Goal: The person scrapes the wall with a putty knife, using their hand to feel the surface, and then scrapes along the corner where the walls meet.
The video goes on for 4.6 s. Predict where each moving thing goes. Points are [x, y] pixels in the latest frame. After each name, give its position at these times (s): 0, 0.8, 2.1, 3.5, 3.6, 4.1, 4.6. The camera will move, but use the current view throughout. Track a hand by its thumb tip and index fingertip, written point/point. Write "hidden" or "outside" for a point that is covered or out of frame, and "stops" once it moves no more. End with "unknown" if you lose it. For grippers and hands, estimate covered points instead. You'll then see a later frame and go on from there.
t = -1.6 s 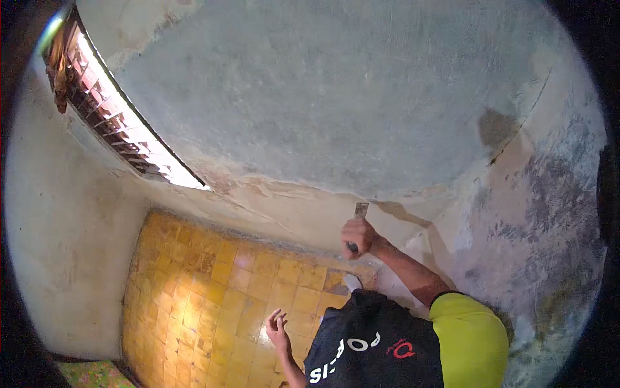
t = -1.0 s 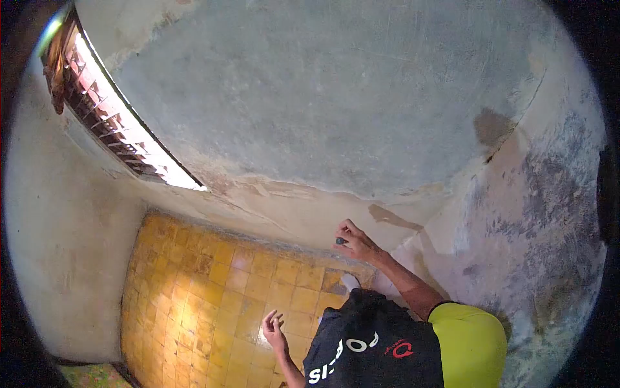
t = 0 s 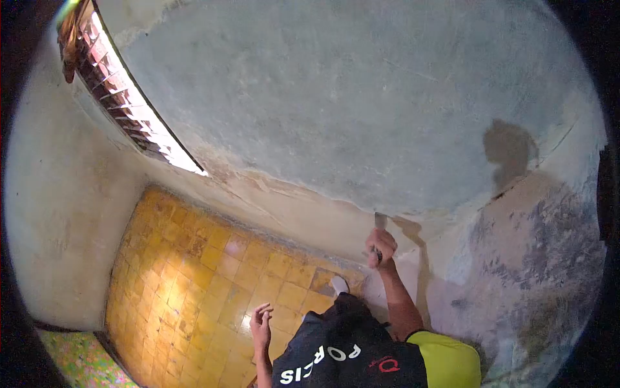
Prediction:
metal putty knife with black handle: [379, 235] [380, 238] [339, 256] [390, 238] [393, 240] [390, 230] [393, 251]
left hand: [267, 312]/[268, 306] [266, 315]/[264, 308] [219, 256]/[219, 252] unknown
right hand: [369, 247]/[370, 246] [372, 238]/[375, 239] [340, 261]/[332, 267] [410, 265]/[405, 251] [409, 265]/[405, 251] [402, 259]/[399, 249] [390, 290]/[393, 276]

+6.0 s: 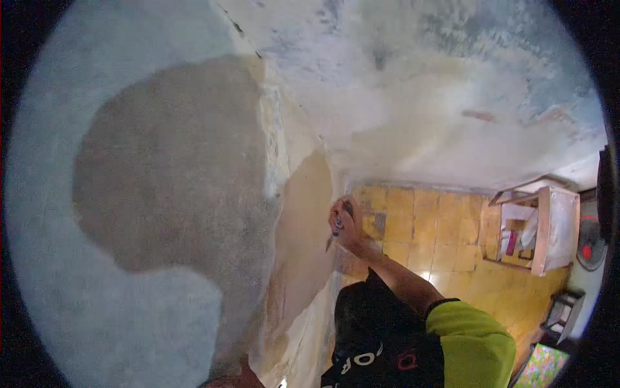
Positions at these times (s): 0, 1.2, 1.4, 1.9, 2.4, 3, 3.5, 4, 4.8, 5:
metal putty knife with black handle: [335, 230] [385, 293] [364, 233] [292, 108] [296, 100] [287, 93] [313, 106] [321, 116] [321, 129] [301, 114]
right hand: [343, 206]/[337, 209] [392, 292]/[381, 294] [377, 248]/[366, 232] [303, 116]/[295, 106] [302, 106]/[296, 95] [286, 98]/[285, 90] [317, 109]/[313, 104] [319, 118]/[315, 113] [323, 135]/[322, 130] [305, 118]/[302, 110]

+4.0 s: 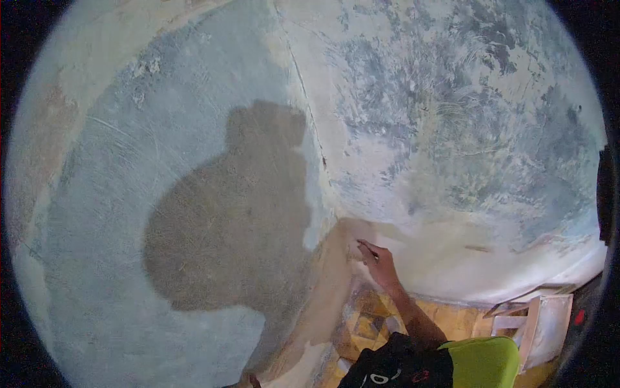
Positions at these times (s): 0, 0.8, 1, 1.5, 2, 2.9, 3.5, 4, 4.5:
metal putty knife with black handle: [361, 243] [359, 251] [348, 237] [352, 239] [359, 241] [344, 231] [361, 236] [362, 251] [341, 231]
left hand: [248, 376]/outside [251, 376]/outside [253, 374]/outside [255, 375]/outside [253, 374]/outside [255, 375]/outside outside outside outside
right hand: [360, 245]/[357, 240] [359, 258]/[358, 251] [350, 241]/[349, 233] [357, 251]/[353, 238] [357, 247]/[353, 235] [350, 244]/[349, 234] [364, 244]/[359, 237] [365, 254]/[359, 246] [346, 243]/[342, 234]

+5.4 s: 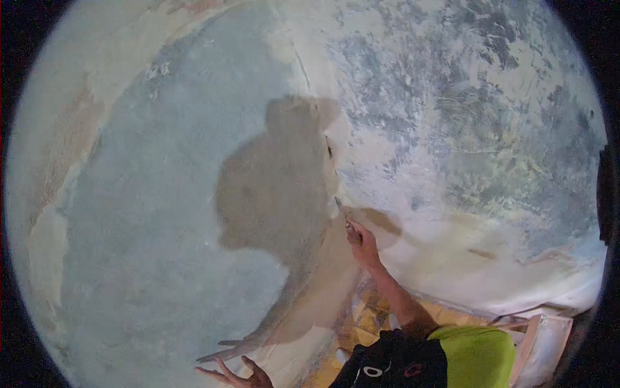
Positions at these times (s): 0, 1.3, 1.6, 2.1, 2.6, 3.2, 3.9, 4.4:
metal putty knife with black handle: [347, 220] [360, 237] [348, 222] [394, 298] [368, 296] [389, 334] [376, 284] [352, 273]
left hand: [241, 357]/[213, 358] [231, 358]/[198, 364] [240, 362]/[208, 365] [288, 354]/[261, 350] [329, 372]/[311, 366] outside [321, 382]/[308, 377] [336, 353]/[326, 347]
right hand: [350, 230]/[350, 219] [365, 247]/[362, 237] [352, 230]/[349, 221] [388, 304]/[389, 297] [377, 303]/[374, 291] [388, 337]/[391, 330] [367, 307]/[372, 296] [354, 298]/[354, 283]

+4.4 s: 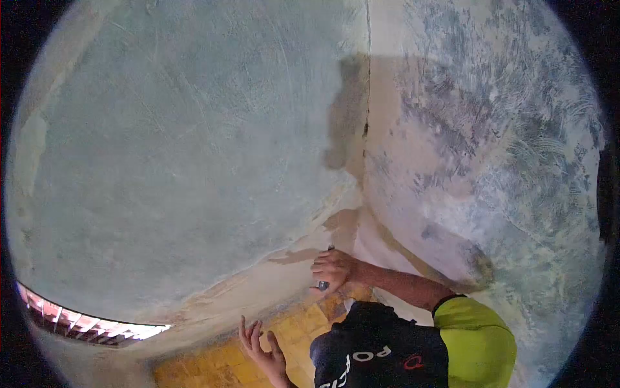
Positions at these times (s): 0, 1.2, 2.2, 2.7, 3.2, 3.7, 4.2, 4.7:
metal putty knife with black handle: [327, 266] [350, 213] [354, 214] [349, 220] [352, 216] [345, 227] [347, 220] [348, 208]
left hand: [268, 334]/[261, 323] [240, 368]/[230, 360] [234, 373]/[224, 365] [230, 373]/[222, 366] [233, 373]/[223, 365] [233, 374]/[225, 366] [234, 373]/[226, 365] [230, 377]/[220, 369]
right hand: [315, 291]/[324, 276] [336, 249]/[345, 234] [344, 259]/[351, 245] [346, 253]/[351, 242] [344, 262]/[348, 248] [345, 266]/[348, 253] [340, 261]/[344, 248] [332, 246]/[341, 232]

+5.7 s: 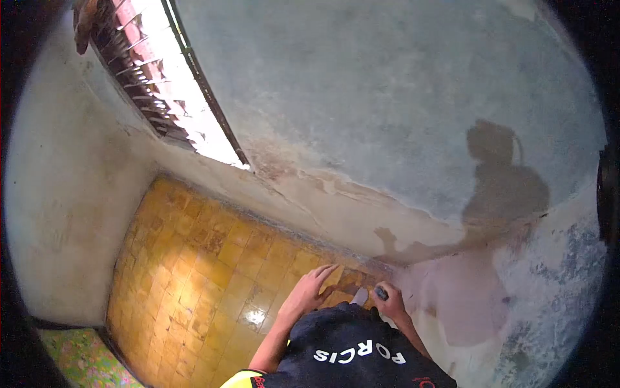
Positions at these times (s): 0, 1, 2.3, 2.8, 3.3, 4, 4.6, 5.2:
metal putty knife with black handle: [381, 292] [380, 304] [436, 240] [432, 237] [425, 234] [419, 238] [406, 243] [406, 241]
left hand: [335, 288]/[337, 265] [356, 300]/[365, 283] [452, 173]/[473, 142] [467, 165]/[480, 142] [462, 167]/[474, 144] unknown
right hand: [373, 293]/[378, 287] [370, 303]/[376, 303] [420, 252]/[425, 251] [414, 251]/[417, 250] [415, 246]/[416, 245] [407, 252]/[409, 251] [388, 264]/[391, 260] [389, 265]/[384, 259]

